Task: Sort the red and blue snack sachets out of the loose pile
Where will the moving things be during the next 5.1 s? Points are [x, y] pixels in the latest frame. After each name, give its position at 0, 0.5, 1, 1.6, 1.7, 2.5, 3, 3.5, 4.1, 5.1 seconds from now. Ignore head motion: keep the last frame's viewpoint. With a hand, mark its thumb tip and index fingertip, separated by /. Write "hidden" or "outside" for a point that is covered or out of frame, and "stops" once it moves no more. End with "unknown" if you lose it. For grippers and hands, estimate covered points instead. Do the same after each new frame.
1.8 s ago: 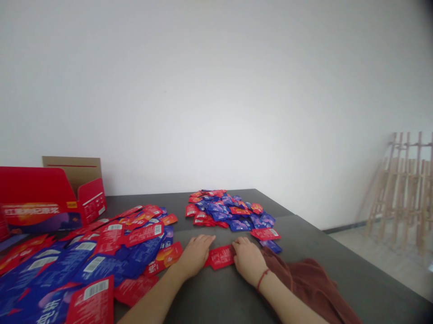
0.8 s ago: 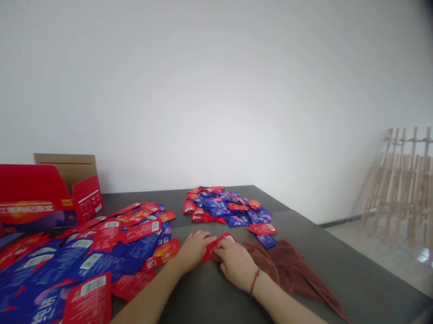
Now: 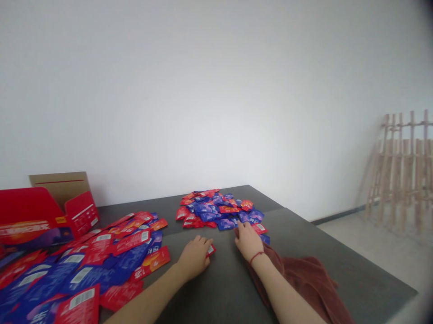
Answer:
brown cloth: [301, 281] [305, 284] [315, 287] [308, 280] [311, 281] [296, 274] [287, 269] [288, 270] [272, 263] [268, 262]
red snack sachet: [209, 251] [127, 232] [123, 251] stops
red snack sachet: [258, 229] [258, 229] [248, 227] [232, 223] [232, 223] [234, 234] [236, 231] [227, 231] [206, 256] [210, 253]
blue snack sachet: [265, 239] [265, 239] [265, 239] [239, 239] [242, 240] [257, 231] hidden hidden hidden hidden
left hand: [206, 259]/[214, 243] [145, 231]/[150, 223] [206, 240]/[206, 229] [219, 228]/[226, 218] [222, 225]/[228, 217] [211, 232]/[216, 229] [232, 241]/[234, 236] [216, 236]/[219, 235] [194, 248]/[198, 246] [196, 250]/[206, 240]
right hand: [239, 237]/[238, 224] [240, 237]/[239, 238] [253, 227]/[256, 225] [247, 244]/[245, 236] [250, 245]/[250, 237] [244, 237]/[244, 235] [242, 234]/[243, 232] [246, 239]/[244, 236] [212, 253]/[206, 245] [212, 247]/[212, 248]

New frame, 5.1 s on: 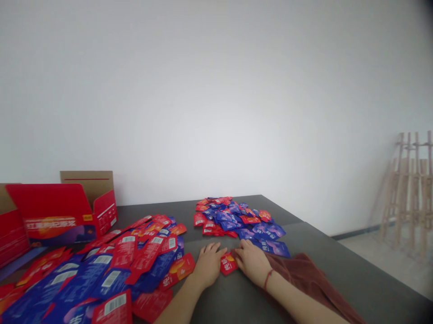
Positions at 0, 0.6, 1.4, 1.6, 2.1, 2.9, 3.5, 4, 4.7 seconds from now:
brown cloth: [301, 279] [300, 278] [305, 282] [292, 279] [296, 284] [287, 278] [305, 281] [309, 280] [307, 277]
red snack sachet: [228, 264] [228, 263] [229, 267] [223, 269] [223, 267] [219, 266] [228, 265] stops
left hand: [218, 260]/[227, 249] [215, 256]/[218, 246] [216, 256]/[219, 246] stops
right hand: [237, 257]/[236, 259] [238, 253]/[239, 257] [238, 263]/[237, 265] [224, 267]/[224, 267] [230, 271]/[228, 268] [221, 276]/[220, 275] [240, 262]/[239, 264] [246, 265]/[242, 266] [245, 261]/[241, 263]

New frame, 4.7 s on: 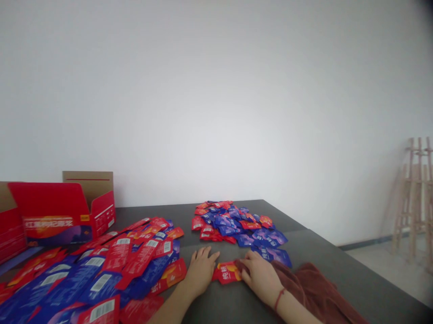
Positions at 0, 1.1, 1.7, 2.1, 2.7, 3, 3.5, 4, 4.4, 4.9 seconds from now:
brown cloth: [310, 290] [299, 290] [305, 290] [310, 290] [304, 287] [304, 289] [313, 291] [305, 288] [320, 296] [318, 296]
red snack sachet: [227, 272] [224, 274] [227, 271] [228, 271] [227, 273] [226, 272] [228, 272] [225, 272] [235, 271] [231, 260]
left hand: [211, 264]/[218, 254] [218, 268]/[225, 258] [219, 267]/[226, 259] [218, 266]/[225, 259] [217, 267]/[225, 256] [217, 267]/[225, 255] [217, 266]/[224, 255] [217, 266]/[224, 255] [231, 293]/[234, 264] [221, 262]/[225, 252]
right hand: [243, 269]/[239, 271] [231, 270]/[229, 271] [237, 264]/[235, 266] [242, 272]/[240, 276] [239, 272]/[235, 274] [235, 267]/[233, 268] [242, 267]/[240, 270] [239, 274]/[235, 276] [252, 260]/[249, 262] [250, 250]/[241, 238]

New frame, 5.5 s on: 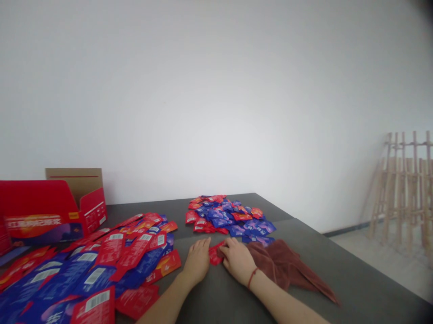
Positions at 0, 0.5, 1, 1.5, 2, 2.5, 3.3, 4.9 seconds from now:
brown cloth: [281, 265] [272, 262] [282, 271] [295, 274] [282, 270] [301, 274] stops
red snack sachet: [216, 255] [209, 257] [212, 256] [219, 254] [214, 254] [227, 248] [148, 238] [146, 242]
red snack sachet: hidden hidden hidden hidden hidden [203, 227] [203, 227] [201, 239]
left hand: [206, 254]/[210, 240] [205, 253]/[209, 239] [204, 254]/[208, 239] [202, 255]/[208, 240] [203, 255]/[208, 240] [222, 259]/[227, 247] [166, 243]/[171, 237] [200, 237]/[201, 231]
right hand: [225, 257]/[222, 257] [212, 253]/[211, 252] [220, 257]/[217, 255] [234, 257]/[230, 254] [224, 249]/[221, 249] [244, 250]/[239, 249] [246, 254]/[240, 255] [245, 259]/[239, 260]

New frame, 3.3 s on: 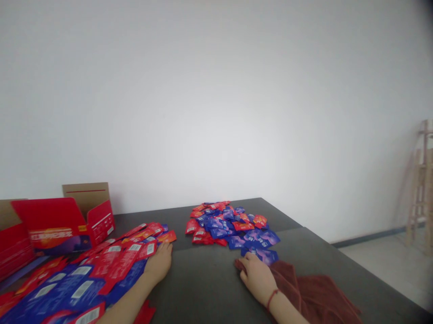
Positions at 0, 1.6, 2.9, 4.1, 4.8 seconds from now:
red snack sachet: [202, 238] [202, 250] [199, 259] [199, 259] hidden
heap of red and blue sachets: [229, 227] [229, 227] [230, 229] [238, 258] [240, 250]
left hand: [166, 254]/[172, 248] [199, 249]/[201, 241] [193, 212]/[187, 209] [218, 226]/[218, 228] [223, 202]/[215, 200]
right hand: [245, 269]/[240, 269] [243, 274]/[238, 275] [256, 206]/[255, 210] [236, 226]/[234, 225] [255, 238]/[253, 227]

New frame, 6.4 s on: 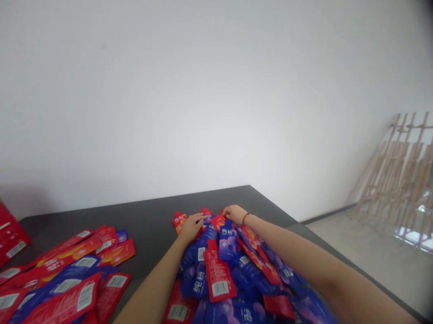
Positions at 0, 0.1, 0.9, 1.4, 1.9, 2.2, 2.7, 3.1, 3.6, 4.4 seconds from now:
red snack sachet: hidden hidden outside outside [196, 323] outside outside outside outside outside
heap of red and blue sachets: [230, 268] [232, 275] [252, 300] [252, 300] [252, 300] [252, 300] [243, 293] [245, 319] stops
left hand: [202, 221]/[208, 218] [202, 222]/[208, 220] [171, 294]/[174, 272] outside/[189, 283] outside/[176, 323] outside outside outside outside outside

